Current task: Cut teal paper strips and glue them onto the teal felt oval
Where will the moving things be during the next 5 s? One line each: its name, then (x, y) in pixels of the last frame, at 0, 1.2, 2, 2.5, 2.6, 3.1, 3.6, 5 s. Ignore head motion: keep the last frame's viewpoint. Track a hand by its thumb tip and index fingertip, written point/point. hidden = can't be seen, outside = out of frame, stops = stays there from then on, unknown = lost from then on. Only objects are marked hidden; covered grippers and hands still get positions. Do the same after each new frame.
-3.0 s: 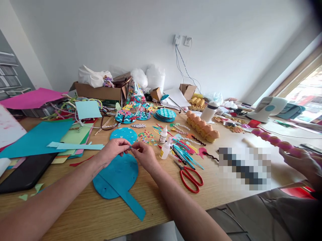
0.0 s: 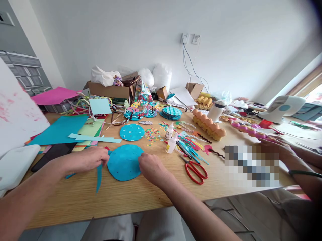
long teal paper strip: (99, 174) (90, 177) stops
glue bottle with yellow label: (172, 144) (172, 144) (163, 146) (156, 148) (154, 147) (142, 132) (145, 148) (141, 153)
small white glue cap: (176, 135) (176, 135) (169, 135) (162, 135) (160, 132) (138, 110) (145, 132) (143, 136)
left hand: (102, 160)/(104, 166) (110, 164)/(108, 165) (128, 157)/(127, 162) (155, 137)/(159, 134) (159, 137)/(162, 135) (144, 124)/(144, 117) (148, 144)/(150, 137) (142, 136)/(147, 137)
right hand: (143, 164)/(141, 166) (141, 175)/(139, 170) unknown

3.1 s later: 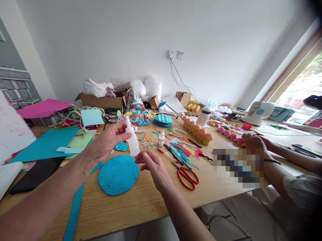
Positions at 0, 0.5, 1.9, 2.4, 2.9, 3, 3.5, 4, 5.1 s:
glue bottle with yellow label: (132, 141) (135, 157) (133, 162) (134, 163) (134, 163) (135, 163) (144, 158) (136, 144) (136, 147)
small white glue cap: (127, 121) (134, 142) (133, 146) (126, 138) (111, 131) (109, 130) (103, 135) hidden hidden
left hand: (134, 133)/(134, 127) (138, 153)/(141, 146) (132, 145)/(138, 146) (131, 139)/(123, 140) (112, 130)/(114, 129) (110, 129)/(111, 129) (109, 135)/(107, 135) (112, 134)/(112, 134) (132, 135)/(130, 136)
right hand: (143, 151)/(138, 156) (130, 164)/(131, 157) (126, 171)/(129, 164) (126, 170)/(131, 162) (127, 170)/(131, 163) (129, 170)/(133, 162) (139, 165)/(141, 161) (131, 152)/(136, 147) (132, 151)/(135, 147)

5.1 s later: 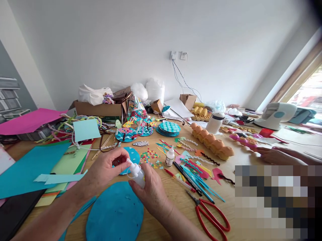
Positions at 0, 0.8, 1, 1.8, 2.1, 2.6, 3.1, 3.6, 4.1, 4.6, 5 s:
left hand: (132, 162)/(129, 163) (127, 157)/(129, 159) (127, 156)/(129, 158) (126, 158)/(129, 160) (125, 159)/(131, 150) (129, 161)/(126, 163) (126, 158)/(126, 161) (127, 156)/(127, 160) (128, 161)/(129, 157) (128, 160)/(126, 162) (129, 162)/(129, 161)
right hand: (132, 181)/(136, 174) (133, 180)/(138, 172) (133, 181)/(137, 172) (130, 185)/(134, 176) (131, 184)/(135, 172) (134, 180)/(137, 169) (135, 179)/(140, 169) (135, 178)/(140, 167) (136, 177)/(139, 167) (136, 179)/(140, 168) (136, 176)/(139, 168)

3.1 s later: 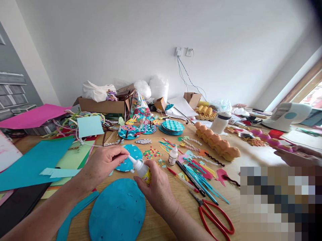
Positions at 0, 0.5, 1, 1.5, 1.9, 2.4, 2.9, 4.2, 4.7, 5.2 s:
left hand: (129, 155)/(129, 159) (129, 153)/(130, 157) (131, 159)/(132, 155) (131, 158)/(128, 160) (132, 160)/(132, 158) (130, 157)/(128, 160) (129, 159)/(132, 150) (127, 157)/(128, 159) (127, 158)/(127, 162) (126, 155)/(126, 158)

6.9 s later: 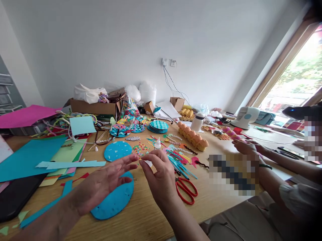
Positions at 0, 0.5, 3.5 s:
left hand: (122, 163)/(135, 156) (128, 180)/(134, 158) (107, 169)/(102, 178)
right hand: (142, 159)/(139, 162) (137, 157)/(135, 163) (178, 229)/outside

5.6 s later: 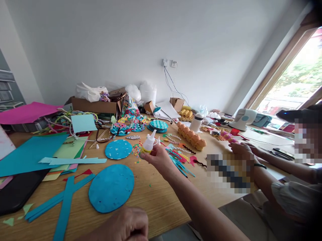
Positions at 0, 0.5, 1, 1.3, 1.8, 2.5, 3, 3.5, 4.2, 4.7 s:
glue bottle with yellow label: (148, 144) (146, 137) (145, 139) (128, 150) (113, 149) (120, 150) (129, 152) (127, 157) (113, 163) (112, 163)
right hand: (139, 154)/(143, 147) (139, 143)/(139, 141) (134, 148)/(141, 144) (120, 163)/(131, 154) (118, 178)/(126, 158) (124, 152)/(126, 150) (131, 148)/(133, 149) (123, 157)/(129, 154) (106, 167)/(114, 164) (105, 168)/(114, 165)

